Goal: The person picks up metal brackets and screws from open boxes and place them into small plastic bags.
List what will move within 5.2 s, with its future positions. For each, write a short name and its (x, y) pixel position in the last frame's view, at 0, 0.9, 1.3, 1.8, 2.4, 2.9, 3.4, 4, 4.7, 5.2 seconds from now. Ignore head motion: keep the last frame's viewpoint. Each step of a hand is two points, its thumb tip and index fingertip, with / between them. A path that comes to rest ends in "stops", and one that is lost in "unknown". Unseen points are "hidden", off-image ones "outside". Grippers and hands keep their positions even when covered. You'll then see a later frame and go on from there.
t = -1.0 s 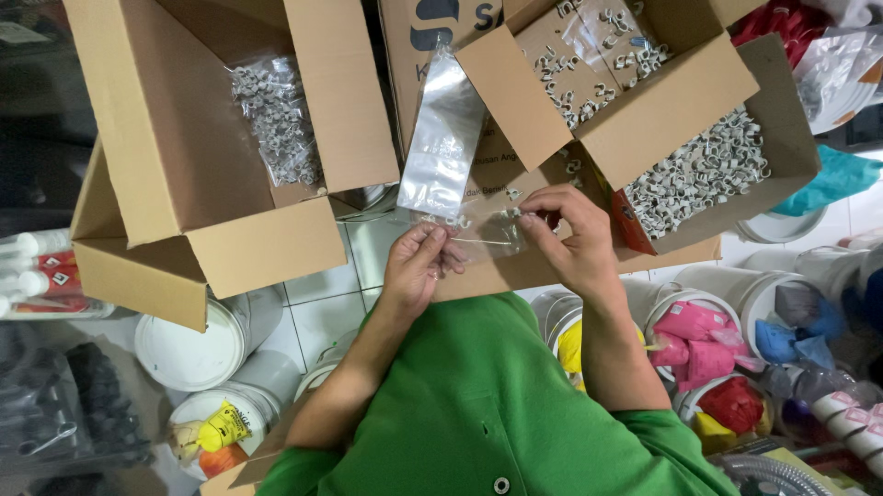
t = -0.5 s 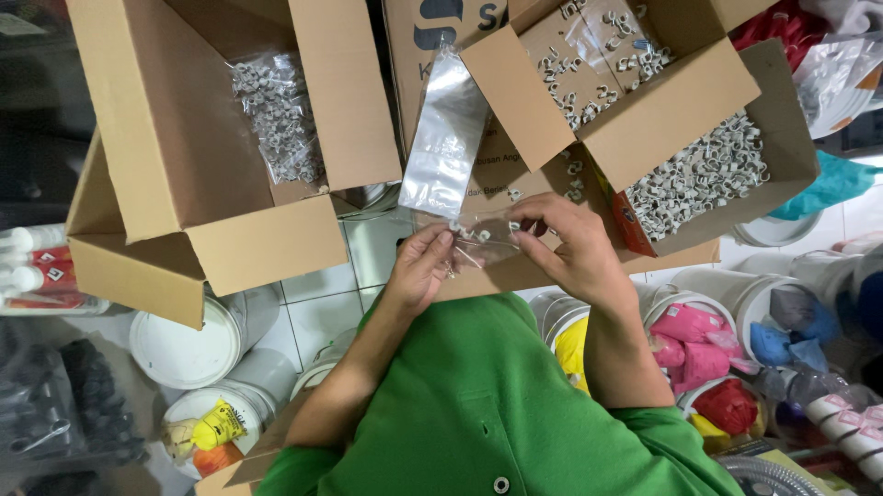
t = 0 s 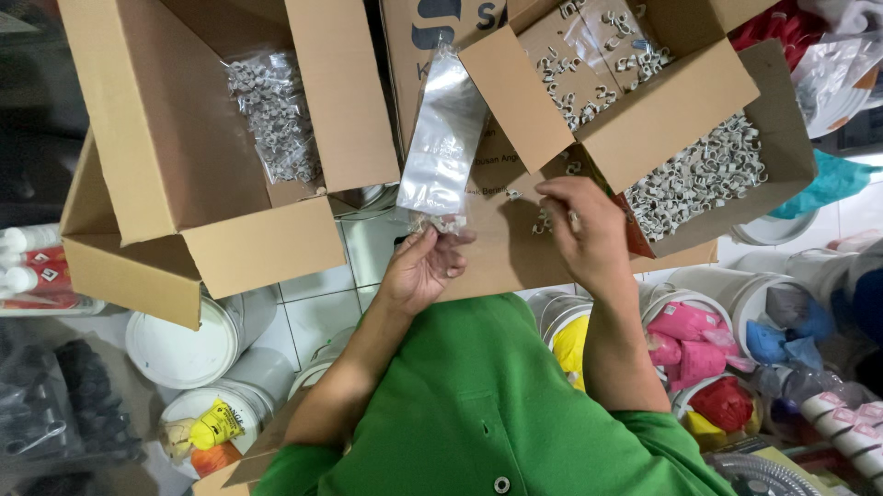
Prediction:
small bunch of white clips: (571, 165) (571, 165) (571, 165) (571, 165) (571, 165) (571, 165) (571, 165) (571, 165) (525, 175) (499, 181)
left hand: (426, 229)/(451, 218) (432, 232)/(456, 222) (432, 233)/(456, 224) (440, 233)/(461, 223) (422, 230)/(443, 225) (430, 234)/(445, 233) (430, 235)/(446, 230) (421, 230)/(443, 228) (428, 233)/(447, 234) (419, 233)/(439, 233)
right hand: (547, 204)/(542, 188) (539, 222)/(534, 207) (534, 209)/(536, 200) (521, 225)/(520, 210) (558, 222)/(551, 206) (534, 223)/(528, 205) (529, 215)/(535, 203) (536, 221)/(534, 207) (505, 201)/(544, 158) (520, 200)/(515, 171)

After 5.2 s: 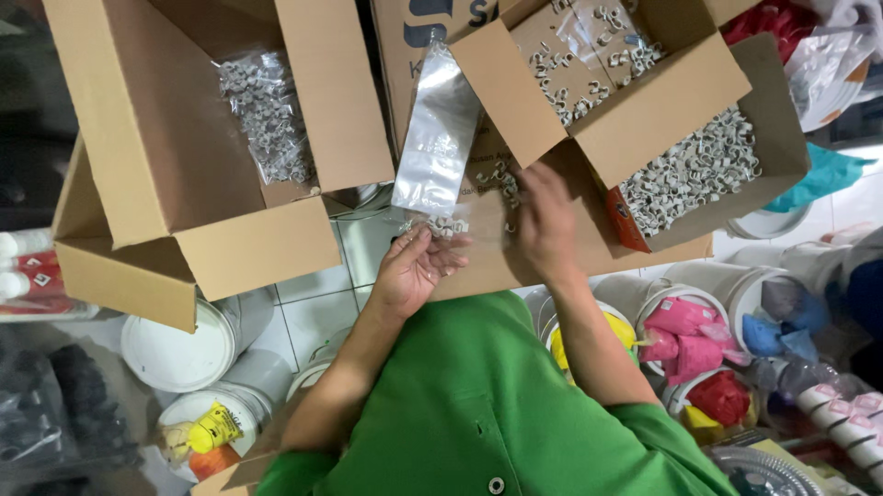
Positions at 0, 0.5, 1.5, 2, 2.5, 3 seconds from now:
small white clip: hidden hidden (517, 191) (520, 190) (517, 210) hidden
right hand: (522, 196)/(517, 168) (498, 203)/(523, 184) (522, 196)/(527, 185) (528, 194)/(530, 184) (525, 215)/(531, 203) (532, 206)/(525, 194)

